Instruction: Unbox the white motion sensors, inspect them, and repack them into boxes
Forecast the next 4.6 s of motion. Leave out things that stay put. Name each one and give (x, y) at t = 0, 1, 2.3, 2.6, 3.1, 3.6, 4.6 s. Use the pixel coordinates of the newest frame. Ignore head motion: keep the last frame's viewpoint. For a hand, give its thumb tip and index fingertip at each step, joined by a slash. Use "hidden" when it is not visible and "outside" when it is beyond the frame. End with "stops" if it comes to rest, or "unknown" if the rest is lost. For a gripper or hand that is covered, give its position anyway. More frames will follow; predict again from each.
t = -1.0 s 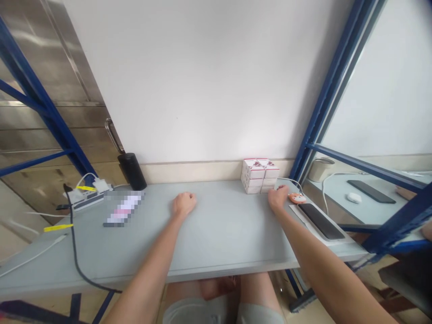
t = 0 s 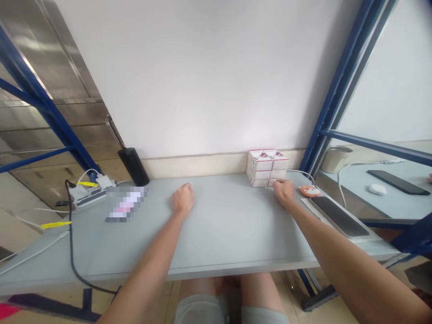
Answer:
white and red sensor box: (261, 159) (261, 159) (226, 195) (231, 205) (226, 204) (223, 197) (221, 191)
left hand: (188, 188)/(191, 191) (193, 198)/(198, 203) (223, 194)/(220, 181) (227, 200)/(225, 185) (224, 195)/(228, 190) (221, 193)/(223, 188) (217, 186)/(221, 182)
right hand: (275, 185)/(273, 187) (267, 184)/(264, 184) (228, 192)/(227, 177) (239, 180)/(236, 188) (236, 188)/(229, 181) (232, 190)/(224, 185) (231, 187)/(227, 181)

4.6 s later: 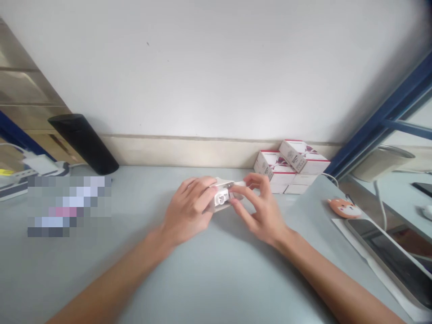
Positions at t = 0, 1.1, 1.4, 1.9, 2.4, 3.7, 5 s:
white and red sensor box: (217, 195) (214, 189) (210, 188) (214, 192) (214, 186) (219, 198) (198, 176)
white mounting bracket plate: (221, 197) (245, 175) (240, 192) stops
small white bracket joint: hidden hidden hidden (230, 191) (250, 187) hidden hidden
left hand: (213, 197)/(221, 193) (214, 197)/(216, 182) (204, 194)/(215, 183) (202, 196)/(222, 189) (201, 193)/(217, 184) (214, 203)/(219, 179) (188, 188)/(203, 179)
right hand: (236, 201)/(230, 190) (253, 181)/(252, 179) (248, 187)/(244, 180) (238, 197)/(231, 196) (256, 188)/(249, 188) (242, 187)/(240, 191) (278, 166)/(276, 175)

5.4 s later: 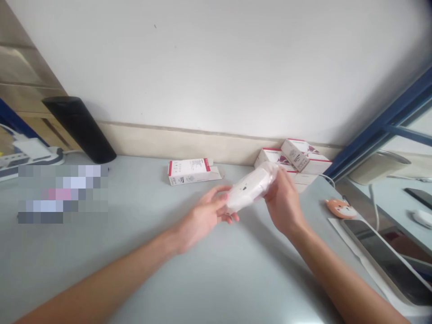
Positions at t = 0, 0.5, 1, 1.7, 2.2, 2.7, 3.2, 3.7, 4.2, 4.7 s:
white motion sensor: (248, 189) (239, 205) (228, 200) (231, 206) (235, 208) (233, 212) (237, 221) (231, 219) stops
clear plastic bag: (252, 186) (247, 190) (253, 161) (237, 172) stops
left hand: (226, 191)/(237, 190) (232, 198)/(250, 208) (225, 192)/(238, 199) (222, 200)/(242, 216) (222, 199)/(237, 225) (221, 199)/(228, 231) (227, 204)/(234, 240) (223, 201)/(234, 234) stops
right hand: (268, 166)/(266, 172) (266, 166)/(270, 169) (254, 180)/(253, 176) (243, 180)/(241, 194) (283, 158)/(276, 167) (326, 146)/(323, 153) (350, 141)/(350, 149) (351, 137)/(347, 150) (333, 151)/(336, 155) (336, 161)/(341, 159)

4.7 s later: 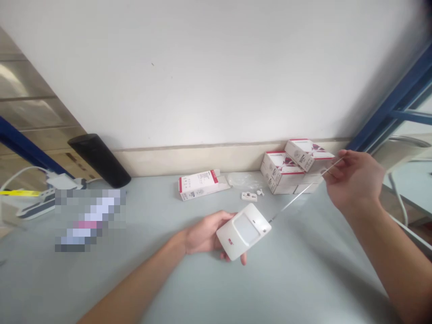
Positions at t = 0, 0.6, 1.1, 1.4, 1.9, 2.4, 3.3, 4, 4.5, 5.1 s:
white motion sensor: (244, 231) (242, 231) (235, 224) (228, 222) (230, 223) (228, 219) (234, 221) (219, 193) (214, 193) (230, 203)
clear plastic bag: (244, 181) (244, 181) (244, 181) (244, 181) (244, 181) (244, 181) (244, 181) (244, 181) (258, 161) (252, 166)
left hand: (235, 213)/(252, 243) (235, 212)/(245, 243) (228, 206)/(231, 227) (226, 202)/(230, 225) (226, 201)/(233, 229) (226, 199)/(240, 220) (228, 203)/(237, 220) (212, 187)/(225, 191) (207, 186)/(220, 188) (221, 193)/(238, 202)
right hand: (344, 157)/(348, 156) (347, 161)/(344, 165) (302, 173)/(287, 186) (300, 175)/(280, 187) (284, 193)/(261, 207) (252, 207)/(239, 190) (254, 198)/(235, 192) (255, 194)/(249, 193) (266, 178)/(263, 165) (274, 174)/(262, 166)

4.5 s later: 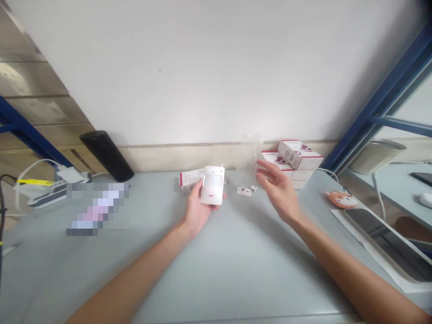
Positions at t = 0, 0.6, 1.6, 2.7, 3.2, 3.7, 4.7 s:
white motion sensor: (213, 185) (227, 195) (232, 202) (232, 199) (235, 192) (228, 194) (238, 198)
clear plastic bag: (252, 158) (246, 162) (239, 179) (239, 176) (247, 178) (229, 177) (239, 183)
left hand: (206, 180)/(218, 182) (218, 185)/(233, 194) (228, 195)/(226, 181) (221, 189)/(231, 190) (224, 187)/(228, 186) (217, 190)/(218, 188) (231, 197)/(228, 186)
right hand: (258, 173)/(256, 162) (265, 169)/(255, 162) (247, 181)/(239, 179) (234, 199)/(226, 193) (233, 203)/(233, 191) (234, 204)/(230, 197) (243, 190)/(235, 193)

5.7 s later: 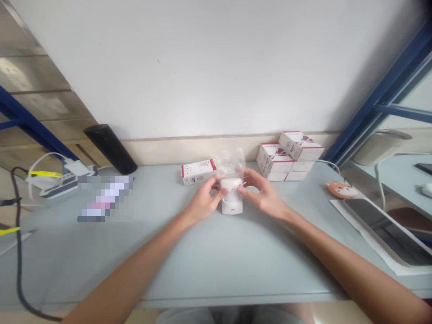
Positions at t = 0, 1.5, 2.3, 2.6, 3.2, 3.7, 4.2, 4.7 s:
white motion sensor: (232, 196) (218, 173) (227, 178) (225, 181) (230, 174) (225, 182) (224, 194) (243, 168)
clear plastic bag: (231, 176) (219, 174) (228, 178) (227, 181) (231, 174) (225, 182) (224, 191) (245, 166)
left hand: (229, 190)/(229, 179) (214, 170)/(218, 168) (227, 187)/(216, 170) (229, 191)/(219, 178) (221, 182)/(227, 179) (209, 168)/(221, 188) (216, 172)/(224, 197) (203, 181)/(202, 168)
right hand: (238, 188)/(235, 171) (242, 175)/(240, 180) (247, 173)/(250, 177) (246, 176)/(249, 181) (247, 175)/(247, 182) (243, 185)/(244, 193) (226, 217)/(215, 196) (239, 186)/(240, 168)

